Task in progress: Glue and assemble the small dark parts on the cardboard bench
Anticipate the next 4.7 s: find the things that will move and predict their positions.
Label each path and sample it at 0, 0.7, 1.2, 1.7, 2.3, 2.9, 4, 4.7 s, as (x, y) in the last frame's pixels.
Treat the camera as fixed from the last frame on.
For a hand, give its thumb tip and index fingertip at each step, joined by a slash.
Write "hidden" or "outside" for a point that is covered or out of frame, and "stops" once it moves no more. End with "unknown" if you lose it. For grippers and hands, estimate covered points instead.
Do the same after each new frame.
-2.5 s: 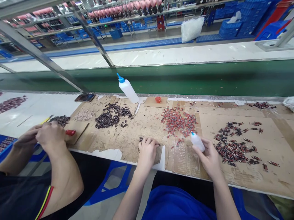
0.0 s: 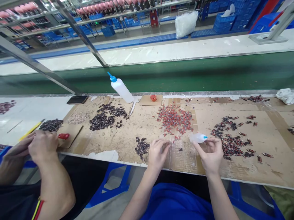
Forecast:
small clear glue bottle with blue tip: (198, 138) (190, 137) (190, 137) (190, 137) (190, 137) (190, 137) (214, 147) (198, 148)
small dark part: (181, 149) (181, 150) (181, 150) (184, 152) (186, 153) hidden hidden hidden
left hand: (169, 145)/(170, 143) (181, 150)/(185, 152) (178, 150)/(182, 150) (182, 152)/(184, 151) (184, 155)/(187, 154) (152, 143)/(158, 141) (179, 148)/(184, 146) (178, 150)/(181, 148)
right hand: (193, 142)/(206, 142) (186, 152)/(183, 152) (185, 150)/(185, 151) (185, 152)/(184, 152) (188, 156)/(187, 151) (219, 144)/(222, 140) (215, 146)/(211, 147) (194, 146)/(195, 149)

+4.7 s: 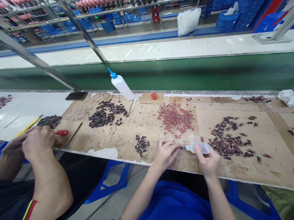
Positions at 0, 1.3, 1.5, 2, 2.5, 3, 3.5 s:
small clear glue bottle with blue tip: (198, 148) (193, 138) stops
small dark part: (181, 148) (182, 148) (182, 148) (182, 148) (182, 149) (186, 151) (188, 153)
tiny red part: hidden hidden hidden (182, 153) (193, 149) (189, 152) (189, 152)
left hand: (178, 149)/(182, 147) (172, 140)/(175, 139) (172, 142)/(176, 142) (182, 151)/(182, 155) (182, 150)/(181, 145) (183, 151)/(186, 151) (187, 153)/(190, 153)
right hand: (195, 145)/(195, 149) (188, 141)/(201, 137) (187, 143)/(203, 135) (186, 157)/(181, 154) (194, 153)/(195, 149) (190, 154)/(189, 152) (189, 155)/(187, 153)

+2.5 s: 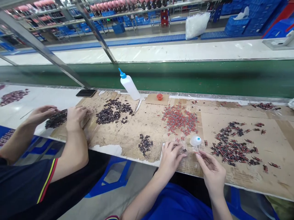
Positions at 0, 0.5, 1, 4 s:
small dark part: (184, 151) (189, 154) (190, 156) hidden
left hand: (184, 153)/(184, 148) (186, 154)/(189, 154) (190, 156)/(192, 156) unknown
right hand: (197, 156)/(198, 152) (193, 157)/(191, 155) (192, 158)/(190, 156) unknown

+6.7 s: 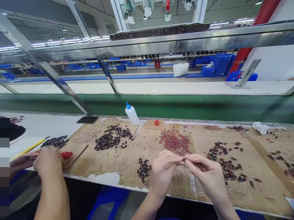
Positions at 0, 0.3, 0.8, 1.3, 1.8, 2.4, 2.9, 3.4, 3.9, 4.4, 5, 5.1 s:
small clear glue bottle with blue tip: (189, 160) (189, 160) (189, 160) (193, 161) (204, 168) (196, 169) (197, 168) (196, 169) (192, 161) (186, 160) stops
small dark part: (184, 159) (205, 168) hidden hidden hidden hidden hidden hidden hidden hidden hidden hidden
left hand: (182, 160)/(185, 161) (185, 171)/(184, 167) (144, 159)/(148, 159) (170, 165)/(174, 167) (177, 176)/(180, 171) (177, 175)/(180, 173) (177, 175)/(179, 173) (177, 175)/(179, 173) (173, 165)/(174, 165) (170, 164)/(175, 163) (177, 168)/(181, 168) (179, 169)/(182, 169)
right hand: (185, 163)/(184, 161) (207, 173)/(207, 171) (192, 168)/(196, 157) (190, 167)/(194, 164) (206, 167)/(203, 165) (193, 168)/(193, 171) (194, 167)/(194, 170) (193, 168)/(193, 171) (188, 165)/(196, 161) (182, 161)/(185, 156) (179, 176)/(179, 171) (181, 175)/(181, 172)

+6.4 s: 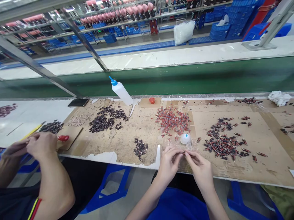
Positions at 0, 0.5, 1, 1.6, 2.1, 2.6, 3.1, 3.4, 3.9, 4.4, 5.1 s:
small clear glue bottle with blue tip: (185, 139) (185, 139) (185, 139) (185, 137) (200, 143) (214, 148) (217, 150) (207, 153) (197, 148) stops
small dark part: (184, 153) (184, 154) (196, 151) hidden hidden hidden hidden hidden hidden hidden hidden
small dark part: hidden hidden hidden hidden hidden hidden (174, 148) (180, 147) stops
left hand: (182, 154)/(185, 154) (181, 155)/(185, 155) (179, 155)/(182, 147) (148, 147)/(152, 147) (148, 141)/(152, 140) (135, 138)/(140, 137) (172, 147)/(175, 149) (178, 149)/(179, 144) (177, 149)/(179, 143) (178, 149)/(180, 147) (178, 149)/(180, 148)
right hand: (185, 154)/(183, 153) (186, 156)/(184, 153) (199, 154)/(197, 153) (181, 140)/(185, 132) (195, 146)/(197, 143) (212, 149)/(212, 147) (215, 148)/(215, 146) (206, 148)/(204, 150) (195, 144)/(195, 148) (194, 143)/(194, 146) (198, 143)/(198, 146)

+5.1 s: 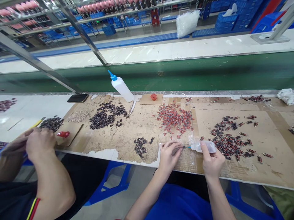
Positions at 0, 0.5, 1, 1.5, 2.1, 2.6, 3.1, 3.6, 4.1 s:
small clear glue bottle with blue tip: (202, 147) (197, 137) (192, 137) stops
small dark part: (184, 147) (183, 148) (183, 148) (184, 148) (184, 148) (186, 151) (190, 151) (196, 152) hidden
tiny red part: hidden hidden hidden (185, 148) (189, 147) (188, 150) (190, 151) (196, 152) hidden
left hand: (180, 148)/(183, 147) (163, 135)/(165, 135) (169, 138)/(173, 138) (182, 149)/(184, 145) (183, 148)/(186, 148) (184, 150)/(188, 151) (188, 153)/(190, 153) (191, 156)/(193, 152) (150, 138)/(155, 137)
right hand: (201, 143)/(201, 146) (191, 140)/(204, 138) (189, 151)/(196, 144) (188, 152)/(185, 151) (190, 150)/(189, 150) (188, 152)/(187, 152) (191, 155)/(189, 152) (200, 155)/(197, 153) (187, 142)/(193, 133)

